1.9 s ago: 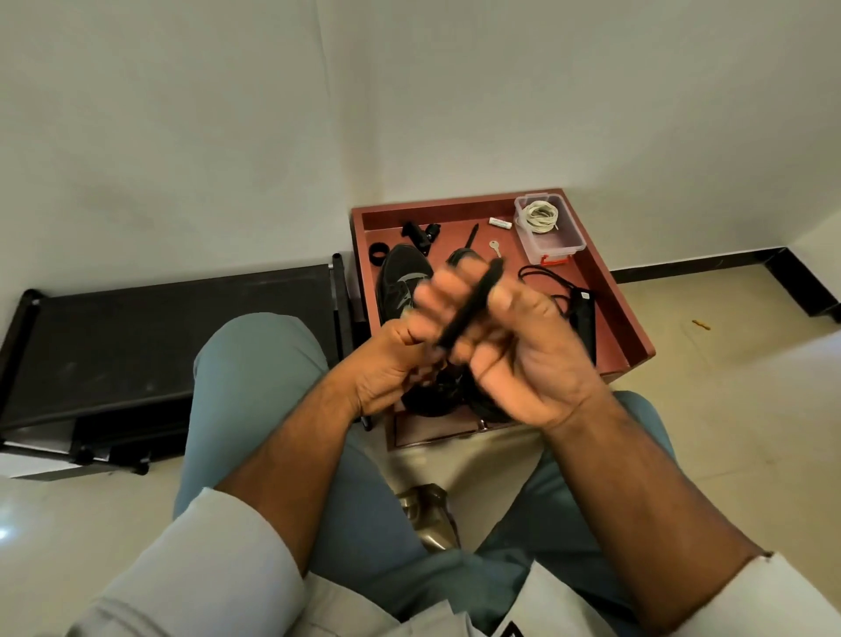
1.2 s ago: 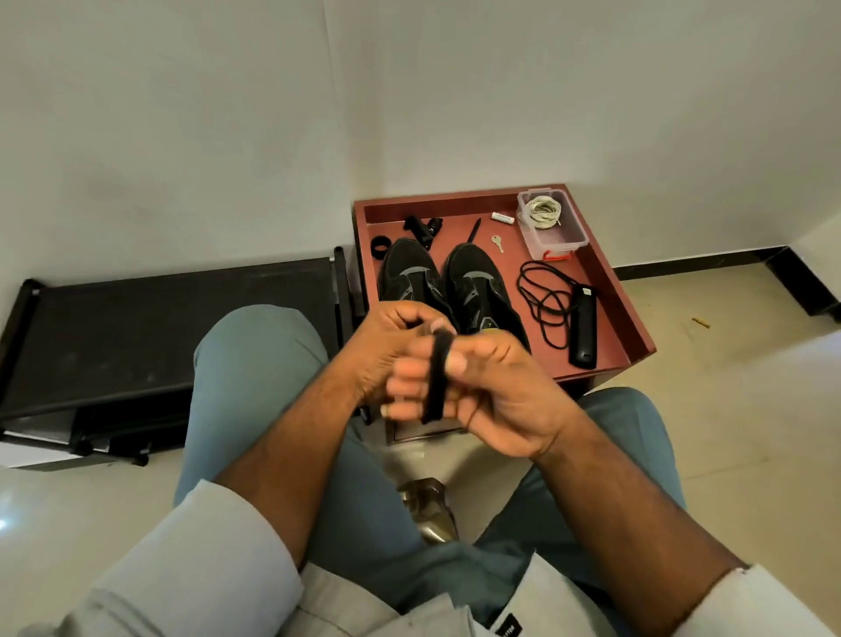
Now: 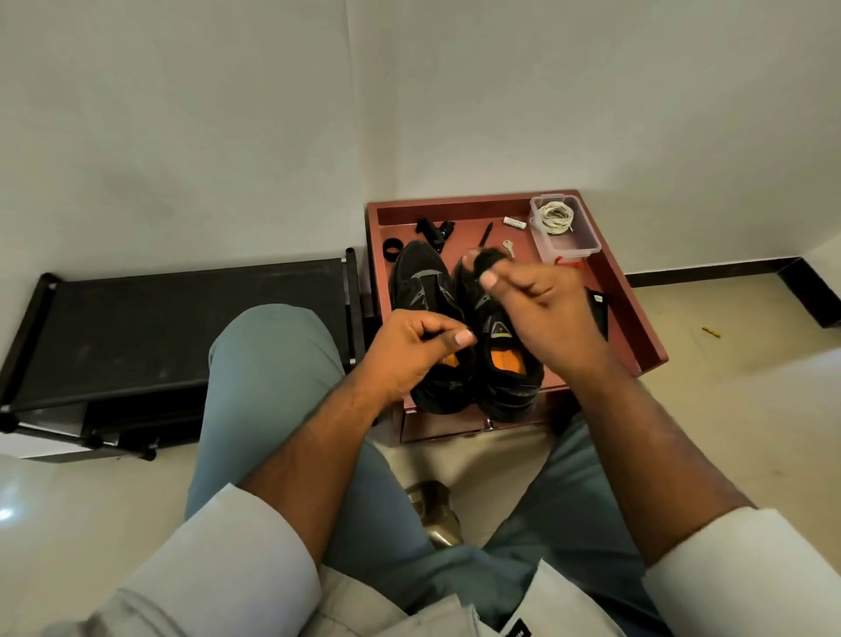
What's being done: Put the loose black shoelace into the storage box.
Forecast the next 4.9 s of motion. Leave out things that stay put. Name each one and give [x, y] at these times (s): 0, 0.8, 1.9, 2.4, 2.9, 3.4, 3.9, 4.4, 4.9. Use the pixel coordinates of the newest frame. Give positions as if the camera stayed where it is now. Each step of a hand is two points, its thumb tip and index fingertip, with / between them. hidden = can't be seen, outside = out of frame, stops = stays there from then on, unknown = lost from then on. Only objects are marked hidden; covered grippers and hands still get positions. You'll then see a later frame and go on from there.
black shoelace: [488, 264] [491, 347] [572, 220] [553, 250] [553, 250] [568, 244] stops
black shoelace: [558, 299] [558, 299] [558, 299] [558, 299] [558, 299] [548, 288] [556, 295] [535, 317] [554, 315]
left hand: [466, 335]/[471, 336] [480, 341]/[483, 336] [535, 265]/[535, 258] [521, 281]/[527, 277] [524, 279]/[531, 276] [525, 267]/[525, 272] [481, 339]/[490, 311] [482, 377]/[495, 367] [500, 371]/[498, 393]
right hand: [484, 274]/[469, 285] [486, 344]/[473, 359] [584, 217]/[578, 214] [560, 245]/[557, 244] [557, 252]/[557, 251] [547, 307]/[543, 304] [512, 322]/[504, 310] [488, 392]/[500, 368] [552, 327]/[538, 305]

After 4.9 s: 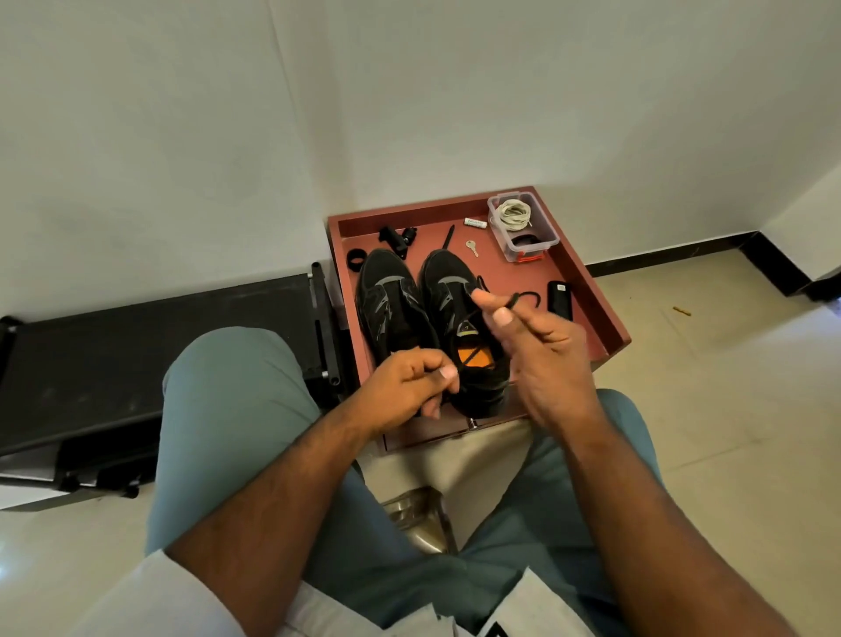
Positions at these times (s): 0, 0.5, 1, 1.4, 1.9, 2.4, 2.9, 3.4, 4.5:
black shoelace: [497, 307] [453, 369] [472, 382] [479, 326] [471, 364] [471, 300] [440, 402] [501, 265] [488, 300]
left hand: [455, 368]/[455, 388] [457, 353]/[454, 365] [430, 362]/[434, 374] [456, 347]/[461, 360] [439, 363]/[431, 367] [460, 366]/[462, 378] [444, 365]/[439, 369] [451, 365]/[460, 376] [432, 345]/[436, 364]
right hand: [493, 319]/[478, 299] [426, 430]/[406, 422] [479, 411]/[502, 432] [490, 329]/[458, 309] [447, 415]/[459, 431] [471, 304]/[449, 282] [437, 409]/[421, 411] [498, 263]/[481, 240] [484, 307]/[467, 306]

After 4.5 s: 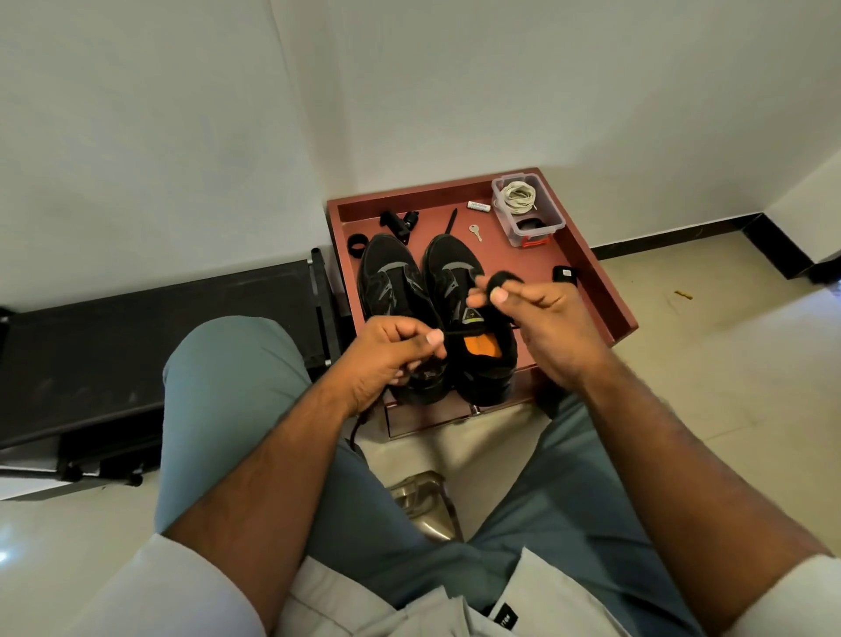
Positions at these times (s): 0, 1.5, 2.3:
black shoelace: [498, 289] [470, 344] [480, 312]
left hand: [441, 335]/[444, 354] [459, 323]/[480, 329] [462, 283]/[480, 290]
right hand: [494, 296]/[476, 295] [468, 341]/[450, 353] [481, 284]/[471, 297]

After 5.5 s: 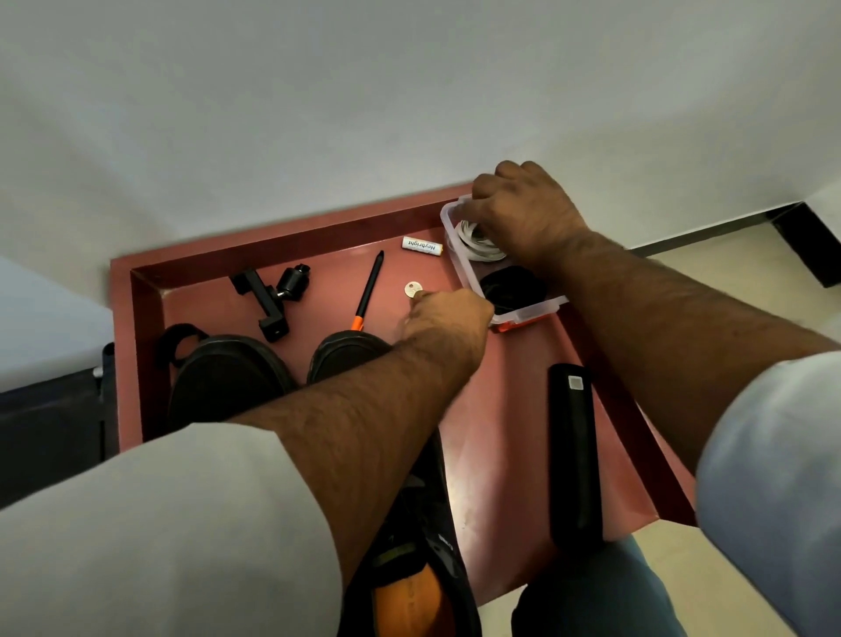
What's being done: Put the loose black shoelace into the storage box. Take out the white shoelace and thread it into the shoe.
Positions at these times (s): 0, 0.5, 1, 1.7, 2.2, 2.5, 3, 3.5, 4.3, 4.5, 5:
white shoelace: [478, 238] [482, 235] [533, 190] [688, 110] hidden hidden hidden hidden hidden hidden hidden
right hand: [486, 217]/[456, 196] [479, 209]/[456, 202] [544, 159]/[513, 154] [697, 52]/[650, 41] outside outside outside outside outside [634, 458]/[666, 415] outside

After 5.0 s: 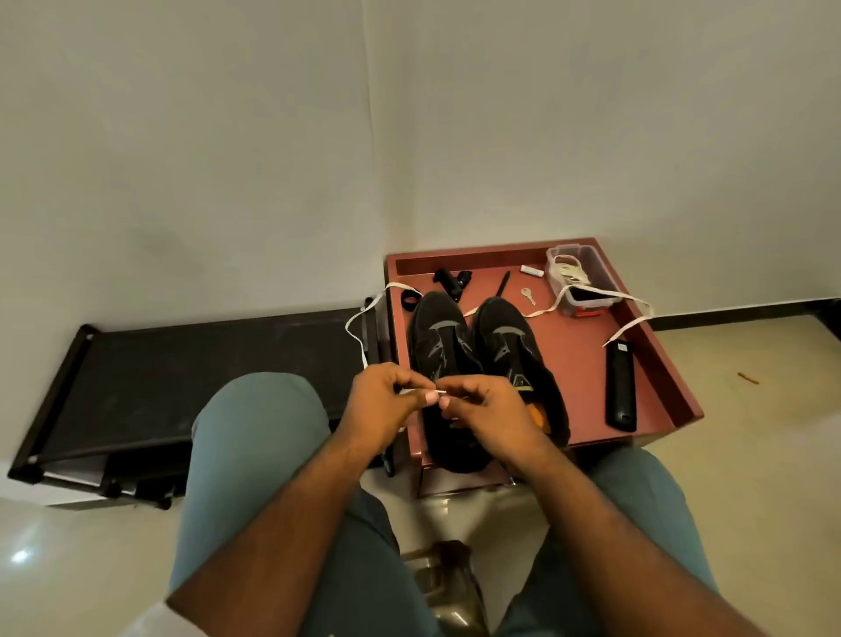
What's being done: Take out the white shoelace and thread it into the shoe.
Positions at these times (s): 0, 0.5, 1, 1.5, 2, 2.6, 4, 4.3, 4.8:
white shoelace: [398, 286] [392, 284] [393, 286] [415, 295] [427, 303] [433, 305] [424, 303] [416, 344] [424, 347]
black shoe with orange insole: [444, 357] [444, 357] [447, 369] [467, 406] [459, 432] [462, 435] [461, 414] [455, 393] [457, 392]
left hand: [435, 397]/[434, 391] [446, 399]/[451, 416] [415, 378]/[410, 376] [431, 397]/[426, 389] [440, 381]/[438, 378] [439, 386]/[437, 393] [473, 443]/[459, 393] [440, 410]/[425, 402] [455, 422]/[436, 441]
right hand: [440, 399]/[431, 384] [457, 382]/[451, 384] [446, 409]/[446, 401] [464, 481]/[468, 468] [470, 403]/[463, 389] [464, 404]/[459, 391] [464, 421]/[453, 426] [493, 534]/[490, 539] [462, 484]/[460, 487]

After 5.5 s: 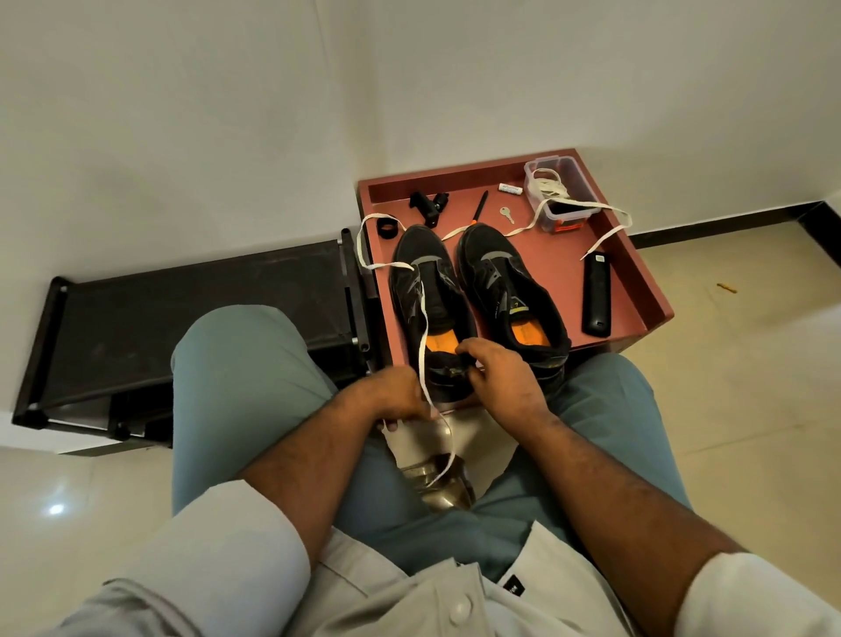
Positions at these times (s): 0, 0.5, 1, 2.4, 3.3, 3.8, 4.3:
white shoelace: [417, 282] [417, 287] [422, 288] [476, 257] [401, 264] [403, 235] [398, 222]
black shoe with orange insole: [432, 307] [432, 307] [432, 304] [439, 305] [424, 280] [424, 280] [431, 280]
left hand: [434, 417]/[418, 421] [414, 355]/[413, 364] [421, 337]/[410, 353] [457, 261]/[458, 258] [453, 319]/[460, 310] [314, 179]/[315, 180] [434, 266]/[436, 263]
right hand: [473, 370]/[454, 351] [471, 369]/[455, 348] [471, 368]/[455, 346] [463, 365]/[456, 333] [468, 294]/[461, 305] [508, 296]/[512, 313] [462, 261]/[458, 242]

